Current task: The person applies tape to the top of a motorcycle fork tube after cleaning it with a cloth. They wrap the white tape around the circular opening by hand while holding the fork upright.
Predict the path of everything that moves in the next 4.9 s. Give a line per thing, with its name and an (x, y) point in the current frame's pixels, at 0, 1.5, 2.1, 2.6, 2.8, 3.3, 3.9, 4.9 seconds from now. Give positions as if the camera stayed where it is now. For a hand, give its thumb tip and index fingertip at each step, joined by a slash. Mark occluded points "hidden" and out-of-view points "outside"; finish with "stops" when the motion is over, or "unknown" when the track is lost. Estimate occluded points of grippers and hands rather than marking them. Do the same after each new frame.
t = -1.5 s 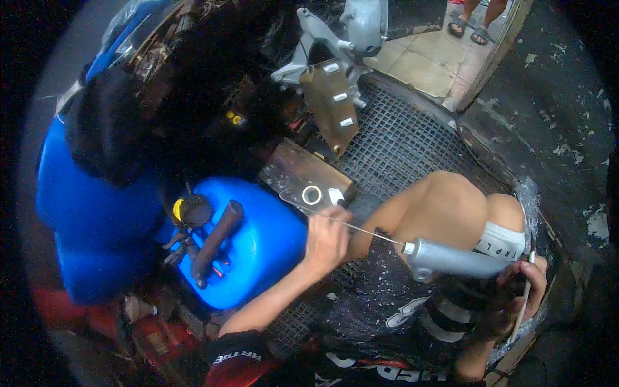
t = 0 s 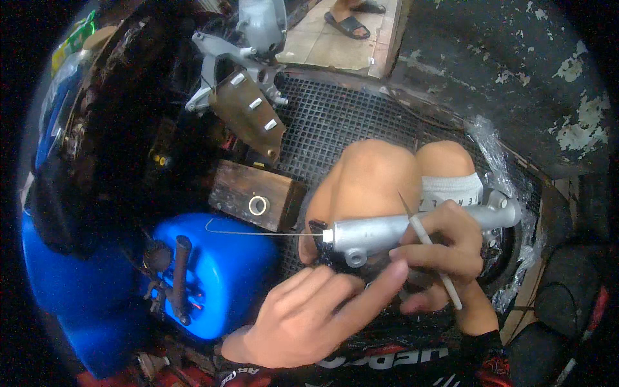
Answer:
silver motorcycle fork tube with wire hook: (418, 226) (416, 227) (417, 227) (416, 227) (415, 223) (418, 226) (417, 230) (425, 213)
white-handled craft knife: (430, 252) (410, 254) (408, 252) (418, 251) (420, 244) (419, 245) (425, 248) (505, 187)
piece of white tape: hidden (351, 266) (346, 260) (353, 260) (352, 253) (350, 258) (349, 259) (370, 232)
left hand: (351, 303)/(382, 270) (347, 265)/(340, 266) (357, 256)/(341, 258) (361, 262)/(355, 246) (369, 250)/(363, 240) (368, 259)/(363, 238) (368, 262)/(364, 238) (468, 225)/(468, 186)
right hand: (387, 303)/(394, 256) (380, 266)/(383, 257) (376, 262)/(387, 254) (384, 263)/(394, 252) (387, 258)/(393, 243) (387, 259)/(392, 244) (388, 266)/(395, 249) (546, 218)/(499, 146)

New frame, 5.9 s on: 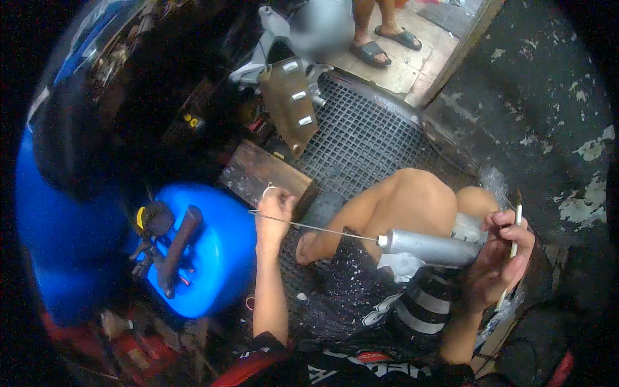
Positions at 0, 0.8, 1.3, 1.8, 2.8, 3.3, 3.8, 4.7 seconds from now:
silver motorcycle fork tube with wire hook: (448, 252) (439, 248) (430, 259) (455, 286) (442, 254) (438, 265) stops
white-handled craft knife: (513, 252) (495, 254) (521, 189) (361, 172) (353, 171) stops
piece of white tape: (399, 266) (391, 264) hidden hidden (413, 283) (396, 280) stops
small folded dark sandpaper: hidden hidden hidden hidden (453, 139) (463, 284) (405, 282) (409, 280)
left hand: (289, 196)/(284, 193) (408, 299)/(412, 258) (399, 279)/(418, 266) (415, 309)/(431, 304) (399, 282)/(424, 273) (384, 273)/(408, 265) (384, 276)/(390, 274) (382, 282)/(391, 268)
right hand: (520, 263)/(505, 229) (486, 243)/(499, 225) (494, 194)/(499, 189) (380, 169)/(380, 167) (452, 134)/(444, 128) (447, 300)/(477, 256) (413, 296)/(416, 273) (424, 289)/(428, 264)

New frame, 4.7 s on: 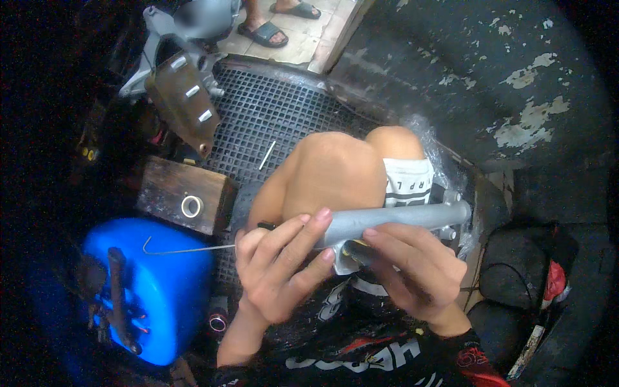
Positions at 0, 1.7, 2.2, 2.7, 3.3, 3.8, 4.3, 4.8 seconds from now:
silver motorcycle fork tube with wire hook: (385, 222) (394, 218) (392, 221) (391, 223) (393, 222) (407, 221) (400, 171) (322, 146)
piece of white tape: (345, 259) (334, 261) (334, 265) (335, 263) (334, 258) (314, 263) (343, 291) (333, 265)
small folded dark sandpaper: (358, 253) (344, 258) (364, 266) (341, 261) (355, 278) (404, 214) (351, 193) (395, 248)
left hand: (328, 264)/(331, 247) (317, 257)/(324, 256) (319, 259)/(319, 258) (321, 267)/(321, 256) (318, 263)/(324, 253) (305, 261)/(296, 246) (334, 307)/(315, 243) (316, 248)/(308, 233)
right hand: (380, 257)/(373, 229) (372, 274)/(365, 257) (368, 275)/(366, 258) (351, 271)/(353, 255) (355, 278)/(363, 265) (393, 220)/(417, 214) (362, 204)/(376, 180) (397, 251)/(405, 238)

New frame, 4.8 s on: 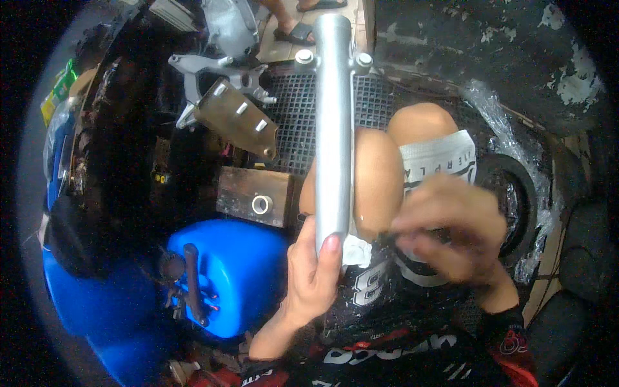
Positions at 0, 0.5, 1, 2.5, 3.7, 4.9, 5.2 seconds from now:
piece of white tape: (356, 252) (354, 250) (357, 251) (368, 239) (372, 240) (359, 242) (357, 242)
small folded dark sandpaper: (387, 237) (363, 264) (376, 249) (387, 272) (362, 264) (354, 254) (357, 254)
left hand: (333, 236)/(336, 222) (330, 235)/(335, 220) (335, 234)/(339, 215) (346, 231)/(336, 219) (339, 239)/(327, 217) (319, 236)/(318, 216) (322, 231)/(331, 220)
right hand: (395, 241)/(393, 227) (378, 261)/(373, 250) (382, 262)/(378, 253) (378, 268)/(391, 262) (365, 270)/(371, 257) (356, 262)/(367, 258) (356, 267)/(371, 261)

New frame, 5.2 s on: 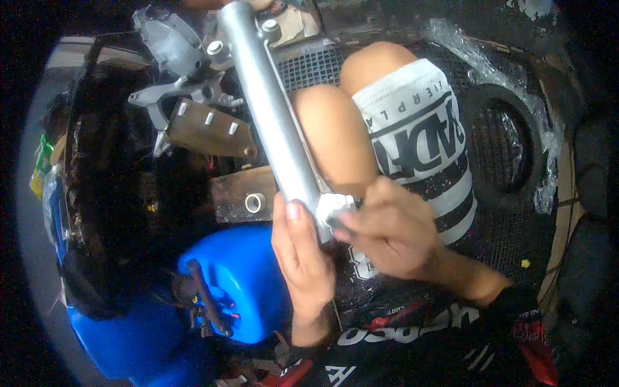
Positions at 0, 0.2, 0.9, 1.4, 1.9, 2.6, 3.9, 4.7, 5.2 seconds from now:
silver motorcycle fork tube with wire hook: (276, 121) (279, 119) (281, 113) (289, 112) (299, 111) (299, 106) (288, 112) (291, 106) (313, 107)
piece of white tape: (335, 209) (333, 210) (325, 217) (340, 220) (338, 226) (335, 224) (349, 233) (357, 211) (369, 216)
small folded dark sandpaper: (337, 222) (360, 224) (372, 194) (387, 175) (372, 198) (372, 198) (392, 212) (416, 232) hidden
left hand: (292, 206)/(306, 194) (290, 206)/(303, 193) (287, 209)/(299, 188) (297, 212)/(308, 192) (308, 212)/(318, 197) (311, 210)/(319, 195) (323, 224)/(311, 186) (329, 214)/(318, 189) (352, 199)/(334, 180)
right hand: (342, 236)/(349, 226) (352, 235)/(358, 228) (363, 209)/(343, 207) (376, 181)/(360, 174) (339, 220)/(351, 209) (342, 219)/(343, 205) (357, 218)/(363, 215) (385, 225)/(379, 204) (368, 208)/(367, 208)

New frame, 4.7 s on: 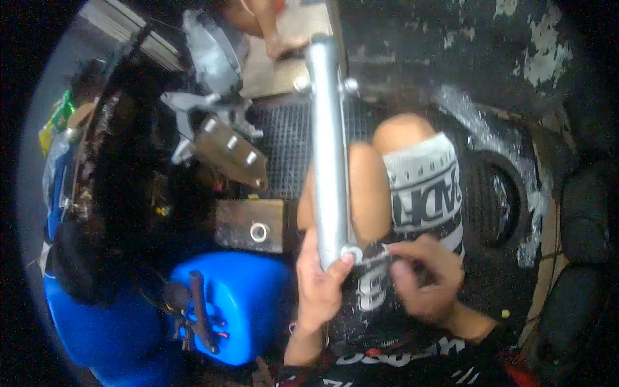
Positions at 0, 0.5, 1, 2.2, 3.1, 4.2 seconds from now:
silver motorcycle fork tube with wire hook: (331, 155) (348, 159) (342, 148) (335, 161) (343, 155) (345, 158)
piece of white tape: (375, 253) (379, 260) (371, 263) (369, 292) hidden hidden
left hand: (349, 253)/(339, 231) (367, 243)/(350, 226) (362, 237)/(349, 219) (341, 241)/(348, 230) (339, 244)/(344, 230) (349, 251)/(352, 232)
right hand: (397, 267)/(395, 249) (380, 252)/(378, 253) (374, 254)/(374, 256) (372, 293)/(369, 289) (501, 194)/(497, 196) (496, 202)/(498, 200)

